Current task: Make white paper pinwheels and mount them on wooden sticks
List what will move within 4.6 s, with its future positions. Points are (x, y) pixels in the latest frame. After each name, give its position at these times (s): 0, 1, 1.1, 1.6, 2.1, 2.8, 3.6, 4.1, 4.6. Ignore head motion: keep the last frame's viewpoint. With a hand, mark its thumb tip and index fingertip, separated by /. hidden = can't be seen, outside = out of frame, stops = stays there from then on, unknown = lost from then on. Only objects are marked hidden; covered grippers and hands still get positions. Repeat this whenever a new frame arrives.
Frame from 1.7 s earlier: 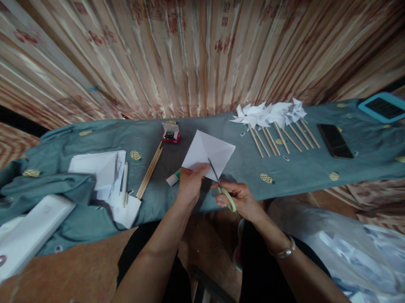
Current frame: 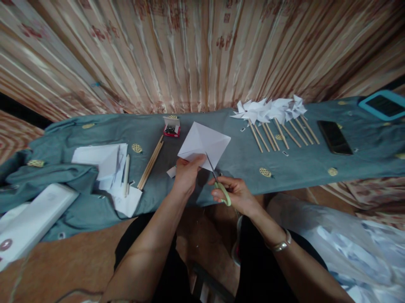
white paper square: (204, 146) (213, 166) (215, 170) (219, 169) (219, 153) (202, 146) (195, 141) stops
scissors with light green handles: (216, 180) (246, 159) (244, 158) (244, 157) (245, 151) (230, 158) (217, 182) stops
left hand: (209, 156)/(204, 155) (215, 169)/(211, 165) (217, 173)/(213, 168) (218, 172)/(214, 171) (220, 162)/(216, 167) (200, 147)/(198, 147) (191, 142)/(191, 142) (193, 143)/(192, 143) (194, 144)/(194, 144)
right hand: (211, 194)/(208, 187) (237, 165)/(234, 161) (233, 168)/(233, 162) (231, 168)/(233, 161) (231, 156)/(233, 154) (227, 161)/(220, 164) (216, 193)/(208, 187) stops

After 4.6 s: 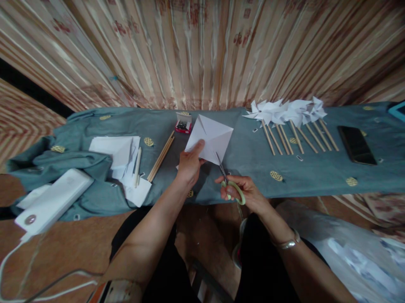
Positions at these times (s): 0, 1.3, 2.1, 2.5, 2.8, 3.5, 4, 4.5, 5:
white paper square: (210, 138) (209, 138) (212, 141) (213, 142) stops
left hand: (206, 140)/(205, 140) (206, 140)/(205, 140) (207, 142)/(208, 143) (210, 144)/(209, 146) (209, 144)/(209, 146) (211, 145)/(210, 147) stops

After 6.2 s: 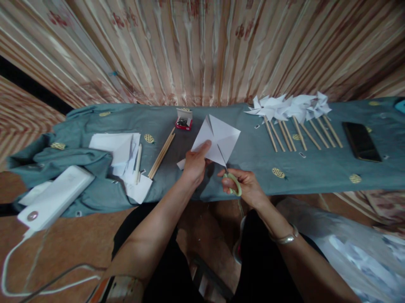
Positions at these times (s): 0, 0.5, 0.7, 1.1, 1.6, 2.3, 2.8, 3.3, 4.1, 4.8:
white paper square: (216, 140) (220, 142) (220, 139) (209, 135) (219, 149) (229, 154) (232, 160) (229, 159) (228, 155) (229, 158)
scissors with light green handles: (227, 170) (230, 174) (230, 176) (239, 177) (260, 166) (260, 156) (260, 154) (259, 154) (260, 151) (258, 143)
left hand: (214, 141)/(212, 143) (218, 143)/(215, 144) (216, 141)/(214, 141) (206, 137)/(204, 137) (220, 149)/(214, 148) (231, 162)/(227, 156) (233, 167)/(231, 159) (228, 165)/(228, 159) (227, 156)/(224, 152) (232, 156)/(229, 152)
right hand: (222, 181)/(219, 180) (224, 187)/(221, 182) (224, 189)/(222, 183) (233, 191)/(232, 183) (257, 173)/(265, 165) (258, 161)/(265, 156) (261, 161)/(265, 157) (262, 161)/(266, 158) (254, 152)/(257, 147) (244, 159)/(244, 144)

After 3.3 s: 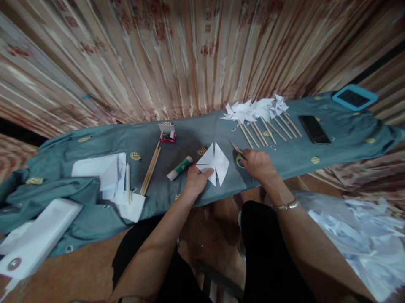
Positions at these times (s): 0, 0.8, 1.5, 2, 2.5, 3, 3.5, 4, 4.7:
white paper square: (214, 163) (211, 161) (213, 163) (215, 148) (209, 150) (207, 150) (205, 150) (194, 145) (200, 146)
scissors with light green handles: (239, 154) (238, 152) (234, 146) (240, 143) (234, 145) (230, 148) (227, 151) (220, 172) (218, 185)
left hand: (214, 169)/(213, 163) (210, 162)/(208, 159) (214, 161)/(212, 158) (214, 158)/(215, 162) (214, 158)/(209, 153) (209, 155)/(205, 153) (207, 155)/(203, 153) (200, 151)/(194, 148) (205, 153)/(199, 151)
right hand: (242, 160)/(245, 157) (234, 153)/(236, 148) (224, 162)/(223, 149) (224, 149)/(231, 147) (219, 152)/(224, 150) (216, 156)/(221, 155) (214, 158)/(219, 158) (214, 177)/(211, 175) (213, 194)/(209, 191)

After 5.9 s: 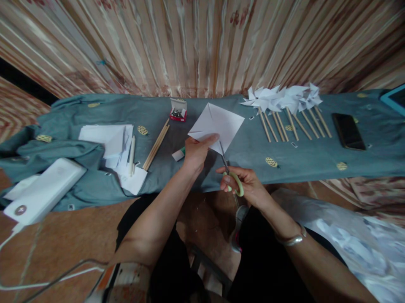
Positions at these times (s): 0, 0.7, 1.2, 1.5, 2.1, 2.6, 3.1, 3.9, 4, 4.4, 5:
white paper square: (216, 127) (216, 127) (216, 127) (216, 128) (221, 130) (221, 130) (223, 131) (226, 133) stops
left hand: (221, 136)/(214, 135) (221, 135)/(214, 134) (221, 135)/(214, 133) (220, 136)/(214, 134) (223, 139)/(217, 137) (224, 140)/(217, 138) (225, 142)/(219, 139) (228, 143)/(222, 141) stops
right hand: (222, 177)/(216, 176) (222, 179)/(218, 176) (222, 179)/(219, 176) (223, 179)/(220, 175) (225, 177)/(221, 176) stops

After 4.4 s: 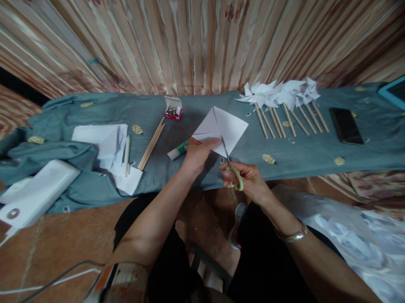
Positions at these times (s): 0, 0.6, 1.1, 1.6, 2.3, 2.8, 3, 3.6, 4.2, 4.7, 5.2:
white paper square: (220, 130) (220, 131) (220, 131) (221, 131) (219, 131) (219, 130) (219, 130) (210, 128) (219, 146) (215, 150) (215, 150)
scissors with light green handles: (229, 164) (229, 164) (230, 164) (230, 163) (229, 162) (229, 162) (229, 163) (242, 167) (256, 144) (253, 143) (249, 139)
left hand: (223, 141)/(218, 139) (223, 141)/(218, 140) (224, 141)/(218, 140) (224, 141)/(219, 140) (224, 141)/(219, 142) (223, 141)/(218, 140) (223, 141)/(217, 140) (217, 139)/(210, 136) (220, 156)/(220, 151) (193, 145)/(192, 153) (178, 154)/(178, 150)
right hand: (222, 172)/(219, 172) (222, 172)/(219, 172) (222, 172)/(220, 173) (222, 171)/(220, 173) (221, 173)/(221, 173) (220, 174)/(220, 172) (222, 173)/(220, 172) (236, 179)/(238, 169) (260, 153)/(265, 149) (255, 150)/(263, 150) (246, 140)/(249, 135)

